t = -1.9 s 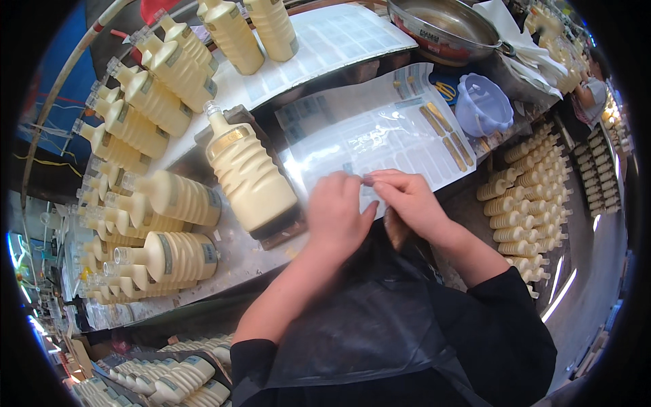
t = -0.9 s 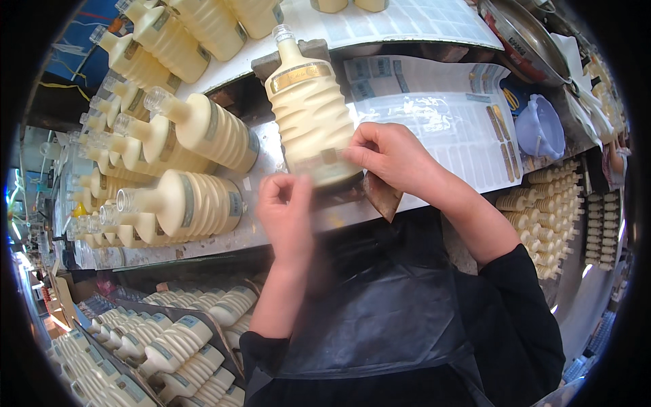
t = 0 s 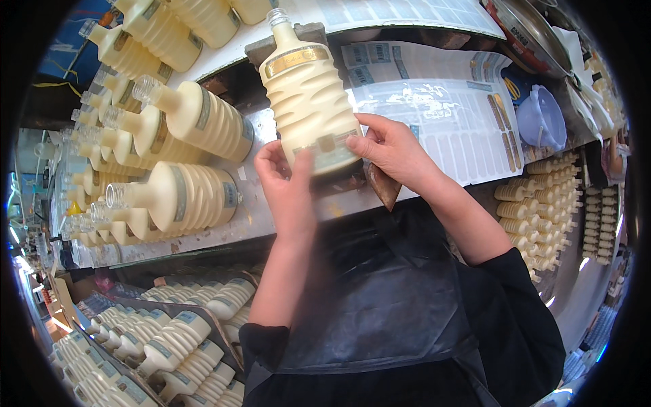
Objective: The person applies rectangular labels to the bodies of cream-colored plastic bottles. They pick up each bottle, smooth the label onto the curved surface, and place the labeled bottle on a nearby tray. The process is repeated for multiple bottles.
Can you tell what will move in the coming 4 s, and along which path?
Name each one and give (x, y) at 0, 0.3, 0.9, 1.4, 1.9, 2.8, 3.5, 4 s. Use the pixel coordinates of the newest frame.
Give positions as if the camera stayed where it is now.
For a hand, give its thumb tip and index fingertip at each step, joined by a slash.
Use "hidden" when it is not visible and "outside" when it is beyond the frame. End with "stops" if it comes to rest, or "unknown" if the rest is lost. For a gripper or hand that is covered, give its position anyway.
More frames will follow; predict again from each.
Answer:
flat brown scraper: (384, 184) (383, 186) (383, 185) (385, 186) (383, 142) (374, 152) (382, 185) (388, 184)
left hand: (305, 150)/(283, 142) (306, 152)/(282, 142) (307, 152)/(283, 142) (304, 154)/(282, 142) (307, 154)/(281, 140) (293, 152)/(283, 139) (293, 150)/(280, 137) (324, 168)/(283, 135)
right hand: (346, 141)/(345, 124) (346, 144)/(345, 125) (346, 144)/(346, 122) (348, 143)/(345, 121) (378, 116)/(365, 117) (379, 143)/(383, 131) (350, 138)/(345, 128) (356, 133)/(352, 122)

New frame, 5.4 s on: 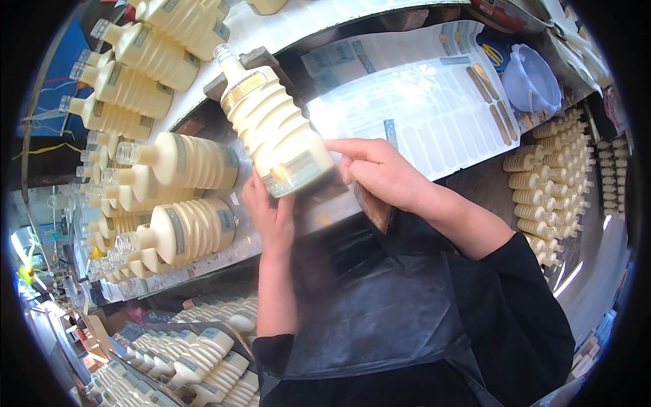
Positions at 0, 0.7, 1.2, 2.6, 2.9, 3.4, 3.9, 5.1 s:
cream ribbed bottle with gold band: (273, 130) (274, 128) (275, 123) (280, 123) (282, 123) (283, 117) (282, 119) (280, 114)
wide blue-gray label with gold emblem: (294, 173) (307, 165) (306, 164) (314, 160) (317, 158) (319, 150) (316, 156) (309, 160)
flat brown scraper: (373, 207) (344, 180) (320, 159) (359, 151) (364, 145) (340, 178) (365, 147) (332, 168)
left hand: (293, 188)/(256, 161) (306, 182)/(264, 164) (315, 176)/(270, 155) (318, 181)/(270, 158) (322, 176)/(269, 153) (325, 174)/(275, 149) (299, 160)/(273, 152) (289, 155)/(275, 151)
right hand: (350, 167)/(317, 149) (320, 214)/(301, 208) (321, 169)/(318, 148) (357, 139)/(358, 126) (364, 134)/(365, 116) (340, 164)/(336, 147) (364, 136)/(362, 127) (329, 153)/(326, 137)

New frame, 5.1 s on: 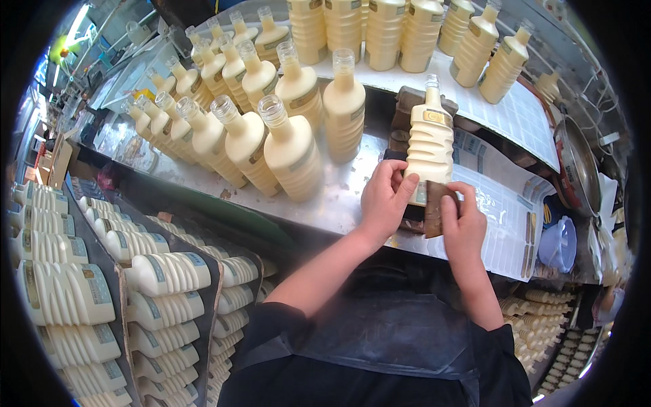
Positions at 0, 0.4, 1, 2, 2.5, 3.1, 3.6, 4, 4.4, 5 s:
cream ribbed bottle with gold band: (430, 149) (437, 153) (449, 151) (411, 155) (402, 156) (445, 168) (534, 83) (517, 74) (528, 92) (528, 92)
wide blue-gray label with gold emblem: (421, 192) (430, 193) (437, 193) (407, 194) (414, 200) hidden hidden hidden hidden hidden
flat brown scraper: (438, 209) (465, 204) (467, 214) (436, 212) (415, 210) (464, 224) (515, 357) (480, 353) (484, 342) (491, 324)
cream ribbed bottle: hidden hidden hidden hidden hidden hidden (505, 354) (474, 361) (504, 310) (493, 309)
left hand: (414, 177)/(401, 167) (415, 176)/(405, 169) (426, 184)/(412, 167) (412, 107)/(403, 103) (412, 96)/(408, 99) (481, 130)/(473, 118) (541, 43)/(529, 39) (528, 39)/(508, 25) (501, 45)/(497, 21) (472, 118)/(468, 108)
right hand: (446, 198)/(450, 187) (472, 196)/(472, 189) (472, 201)/(471, 196) (448, 204)/(451, 195) (415, 237)/(417, 227) (471, 234)/(471, 217) (531, 345)/(523, 344) (496, 343)/(494, 348) (508, 310)/(511, 315) (502, 317)/(503, 321)

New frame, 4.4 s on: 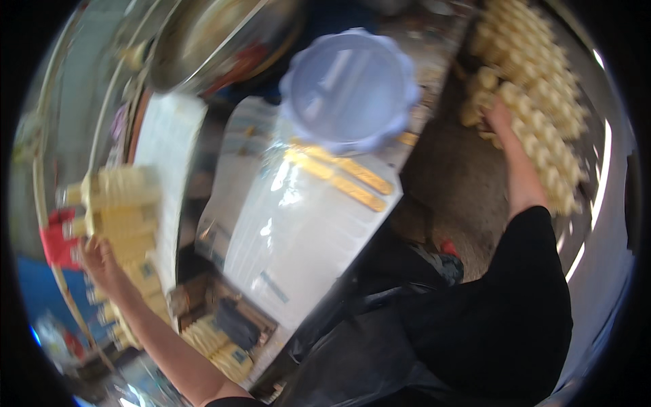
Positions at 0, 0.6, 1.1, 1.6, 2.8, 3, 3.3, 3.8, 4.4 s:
flat brown scraper: (504, 172) (486, 148) outside (253, 323) (335, 268) (363, 307) (346, 266) (393, 291) (384, 279)
cream ribbed bottle: (478, 110) (467, 138) (319, 350) (218, 309) (224, 307) (220, 307) (217, 307) (219, 308) (223, 304)
narrow blue-gray label strip: (213, 240) (213, 240) (213, 240) (213, 240) (256, 238) (288, 267) (297, 264) (325, 263) (334, 272)
left hand: (103, 242)/(87, 237) (173, 305)/(167, 295) (334, 357)/(293, 306) (210, 322)/(200, 302) (220, 331)/(202, 325) (218, 331)/(198, 329) (220, 329)/(197, 327) (224, 330)/(200, 326) (217, 329)/(205, 314)
right hand: (480, 105)/(490, 98) (484, 129)/(490, 126) (313, 394)/(307, 368) (216, 325)/(206, 292) (322, 252)/(287, 230) (343, 284)/(318, 262) (327, 247)/(297, 232) (377, 267)/(367, 242) (360, 254)/(366, 249)

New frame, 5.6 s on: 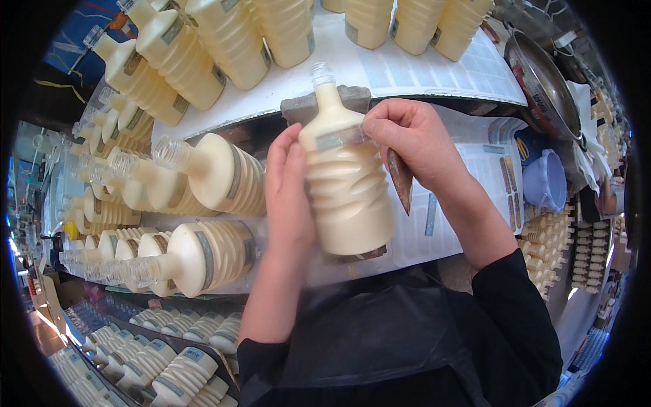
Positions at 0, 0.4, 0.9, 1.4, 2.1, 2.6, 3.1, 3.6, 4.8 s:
flat brown scraper: (400, 180) (395, 181) (395, 180) (401, 172) (392, 180) (403, 178) (394, 207) (390, 184) (405, 208)
left hand: (301, 145)/(300, 126) (305, 135)/(303, 126) (308, 139)/(303, 126) (308, 139)/(302, 126) (301, 140)/(297, 129) (317, 157)/(286, 131) (321, 166)/(308, 135) (295, 143)/(292, 126) (328, 170)/(315, 141)
right hand: (363, 125)/(364, 135) (367, 128)/(364, 134) (365, 128)/(366, 135) (371, 125)/(374, 130) (359, 125)/(366, 124) (377, 124)/(361, 121) (374, 146)/(356, 124) (357, 125)/(357, 126) (385, 148)/(367, 130)

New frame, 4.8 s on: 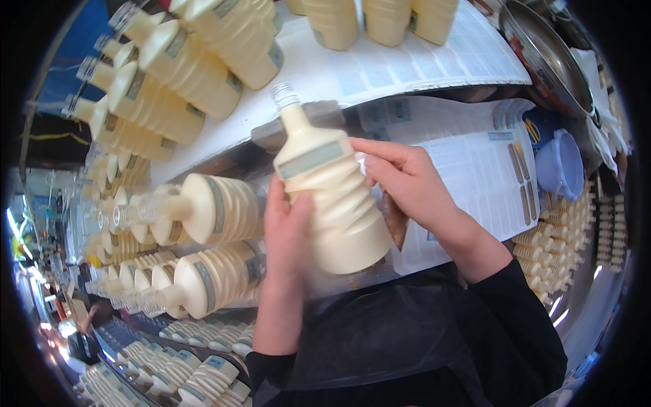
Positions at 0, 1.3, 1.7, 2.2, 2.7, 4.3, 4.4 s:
flat brown scraper: (395, 221) (384, 189) (385, 188) (381, 191) (382, 193) (360, 130) (362, 131)
left hand: (309, 191)/(298, 159) (284, 160)/(281, 150) (277, 161)/(277, 152) (281, 163)/(278, 153) (286, 163)/(279, 152) stops
right hand: (367, 160)/(348, 141) (344, 134)/(343, 130) (342, 132)/(344, 129) (339, 136)/(343, 131) (339, 138)/(343, 133) (350, 120)/(352, 94) (357, 121)/(358, 95)

